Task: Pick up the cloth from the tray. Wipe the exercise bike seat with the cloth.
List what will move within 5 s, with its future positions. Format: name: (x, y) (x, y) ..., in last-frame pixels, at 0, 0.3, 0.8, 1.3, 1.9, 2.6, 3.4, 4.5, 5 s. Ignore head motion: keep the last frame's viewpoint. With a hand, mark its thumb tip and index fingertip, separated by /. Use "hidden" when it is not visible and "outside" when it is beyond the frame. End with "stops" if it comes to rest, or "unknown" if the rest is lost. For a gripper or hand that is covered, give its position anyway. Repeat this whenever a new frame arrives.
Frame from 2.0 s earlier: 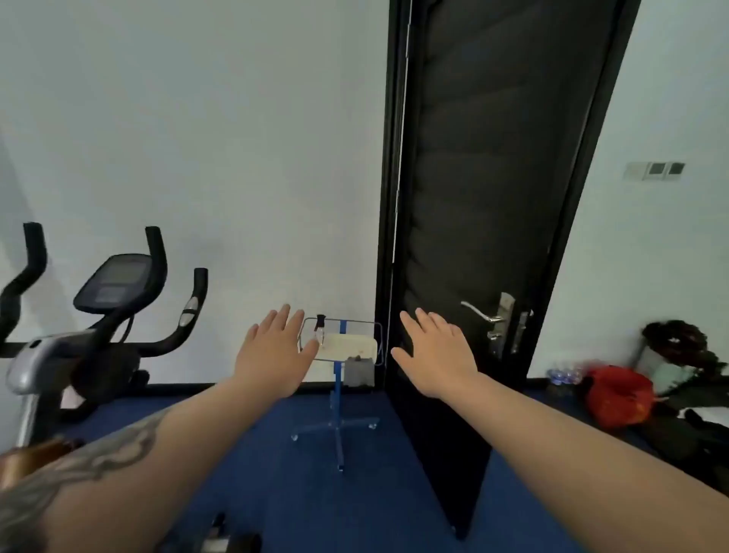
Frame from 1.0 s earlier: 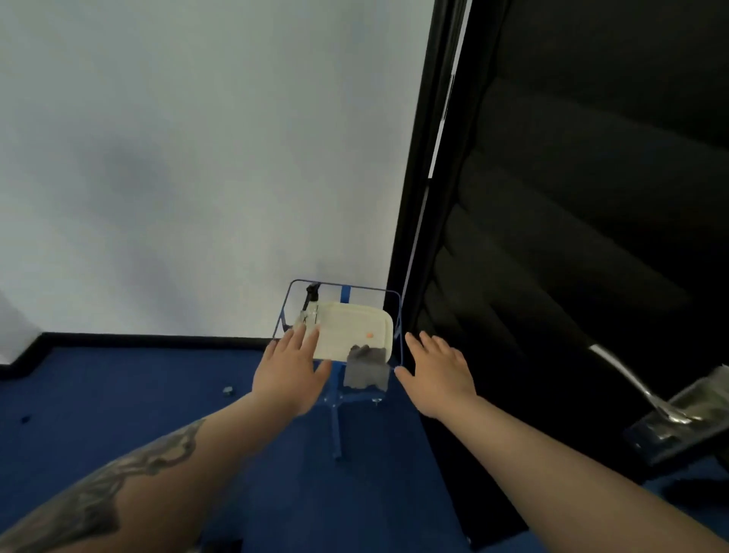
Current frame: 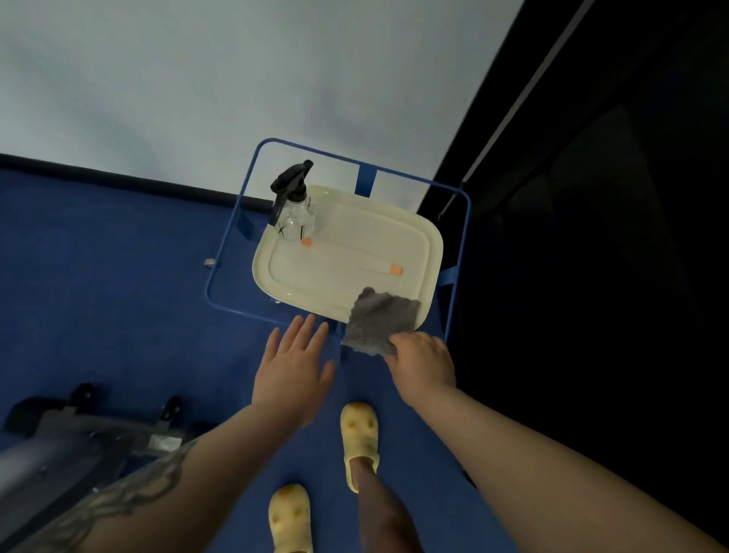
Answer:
gray cloth: (379, 320) (380, 323) (270, 284) outside hidden hidden hidden hidden hidden
left hand: (333, 353)/(323, 312) (330, 347)/(317, 308) (180, 322)/(135, 271) unknown
right hand: (390, 346)/(391, 335) (393, 336)/(398, 341) (278, 286)/(293, 287) unknown

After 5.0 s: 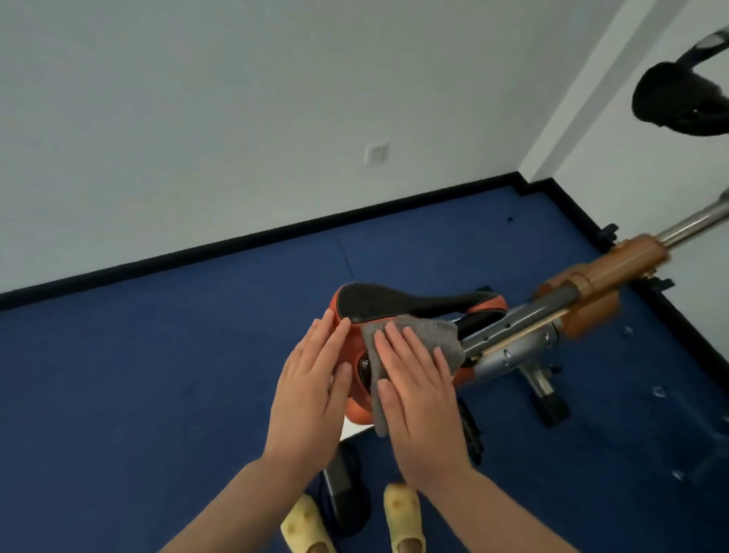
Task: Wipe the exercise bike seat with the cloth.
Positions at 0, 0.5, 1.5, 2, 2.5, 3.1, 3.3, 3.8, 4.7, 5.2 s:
gray cloth: (419, 345) (415, 345) (466, 301) (398, 316) (394, 316) (396, 319) (406, 327) (409, 329) (361, 333) (361, 314)
left hand: (344, 361)/(348, 316) (343, 359)/(346, 310) (386, 338)/(345, 294) (369, 343)/(337, 305) (368, 343)/(337, 305) (367, 343)/(336, 309) (359, 346)/(332, 317) (371, 356)/(336, 325) (363, 371)/(330, 342) (358, 337)/(338, 300)
right hand: (388, 375)/(380, 329) (372, 373)/(393, 326) (441, 312)/(432, 288) (394, 296)/(384, 275) (393, 294)/(373, 269) (395, 293)/(385, 278) (411, 326)/(388, 287) (411, 326)/(378, 293) (341, 322)/(317, 315) (348, 297)/(329, 284)

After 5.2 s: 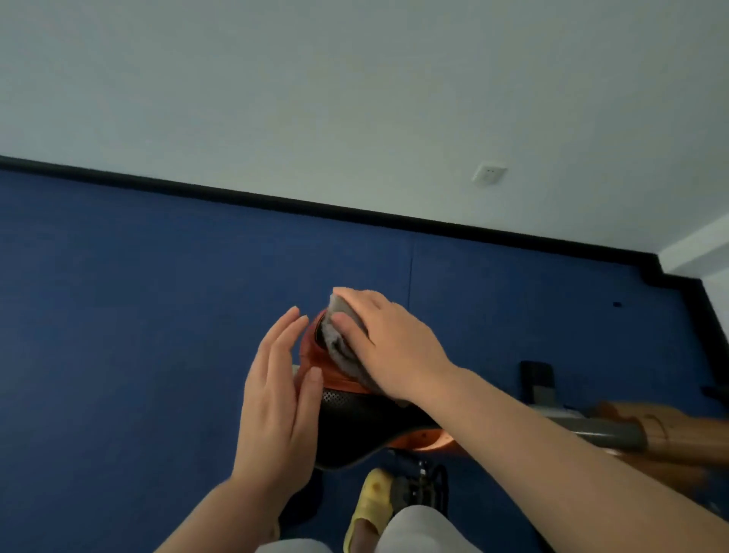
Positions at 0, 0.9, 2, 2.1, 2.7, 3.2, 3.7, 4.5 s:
gray cloth: (343, 339) (413, 347) (451, 405) (419, 391) (484, 396) (441, 397) (381, 404) (357, 409)
left hand: (312, 365)/(313, 315) (357, 359)/(373, 316) (397, 336)/(403, 334) (396, 333)/(400, 331) (392, 332)/(403, 332) (399, 330)/(404, 340) (400, 329)/(405, 340) (397, 335)/(412, 343)
right hand: (334, 315)/(330, 291) (382, 342)/(388, 322) (466, 385)/(457, 361) (439, 361)/(441, 363) (516, 376)/(513, 371) (459, 387)/(465, 421) (393, 387)/(422, 426) (376, 402)/(409, 427)

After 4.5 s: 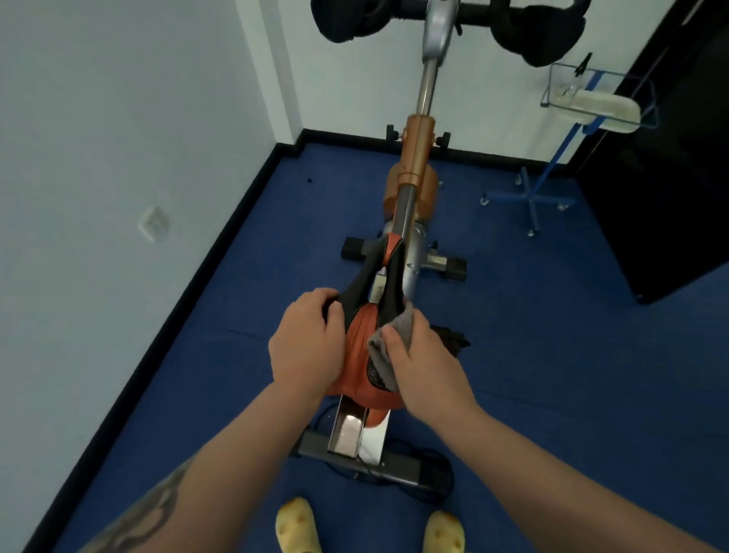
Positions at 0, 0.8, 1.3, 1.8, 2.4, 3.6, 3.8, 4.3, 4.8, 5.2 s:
gray cloth: (387, 345) (392, 349) (385, 368) (379, 365) (366, 367) (367, 372) (403, 363) (394, 341) (381, 301) (393, 322)
left hand: (333, 301)/(340, 293) (350, 304)/(367, 271) (349, 302)/(366, 271) (357, 315)/(386, 286) (366, 320)/(405, 324) (365, 317)/(401, 320) (362, 306)/(397, 291) (331, 304)/(346, 282) (336, 306)/(348, 281) (343, 302)/(359, 274)
right hand: (386, 322)/(402, 308) (399, 331)/(419, 313) (392, 356)/(421, 329) (398, 356)/(436, 345) (376, 378)/(417, 415) (400, 376)/(441, 370) (438, 331)/(423, 327) (414, 295)/(404, 317) (395, 272)/(404, 289) (388, 288)/(395, 306)

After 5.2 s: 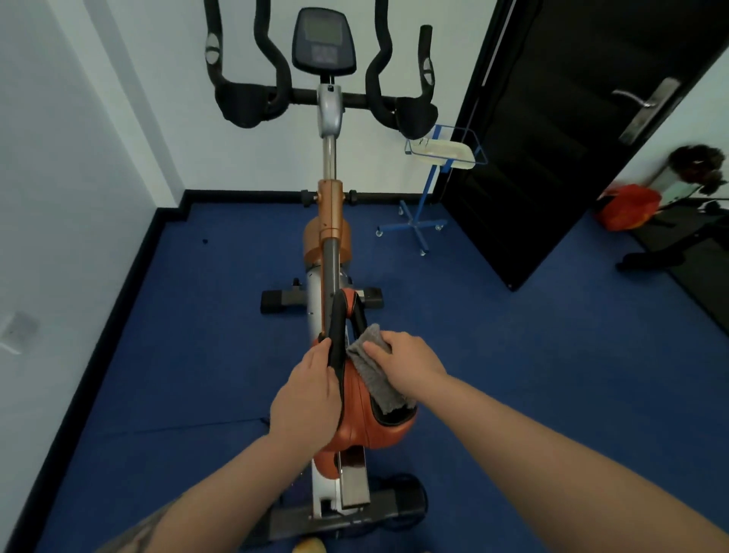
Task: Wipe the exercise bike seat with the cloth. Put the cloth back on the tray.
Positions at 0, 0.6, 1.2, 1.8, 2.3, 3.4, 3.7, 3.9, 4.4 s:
gray cloth: (374, 367) (569, 256) outside (650, 100) (612, 70) (504, 86) (484, 107) (474, 121) (452, 145)
left hand: (330, 364)/(333, 334) (479, 243)/(475, 215) (608, 134)/(600, 113) (566, 91)/(557, 80) (551, 66)/(545, 59) (473, 85)/(468, 83) (463, 108)/(457, 108) (459, 119)/(454, 121) (446, 134)/(441, 137)
right hand: (363, 339)/(370, 352) (566, 250)/(580, 258) outside (656, 81)/(654, 91) (615, 55)/(616, 64) (504, 81)/(504, 87) (486, 104)/(485, 110) (476, 117)/(475, 124) (455, 141)/(454, 145)

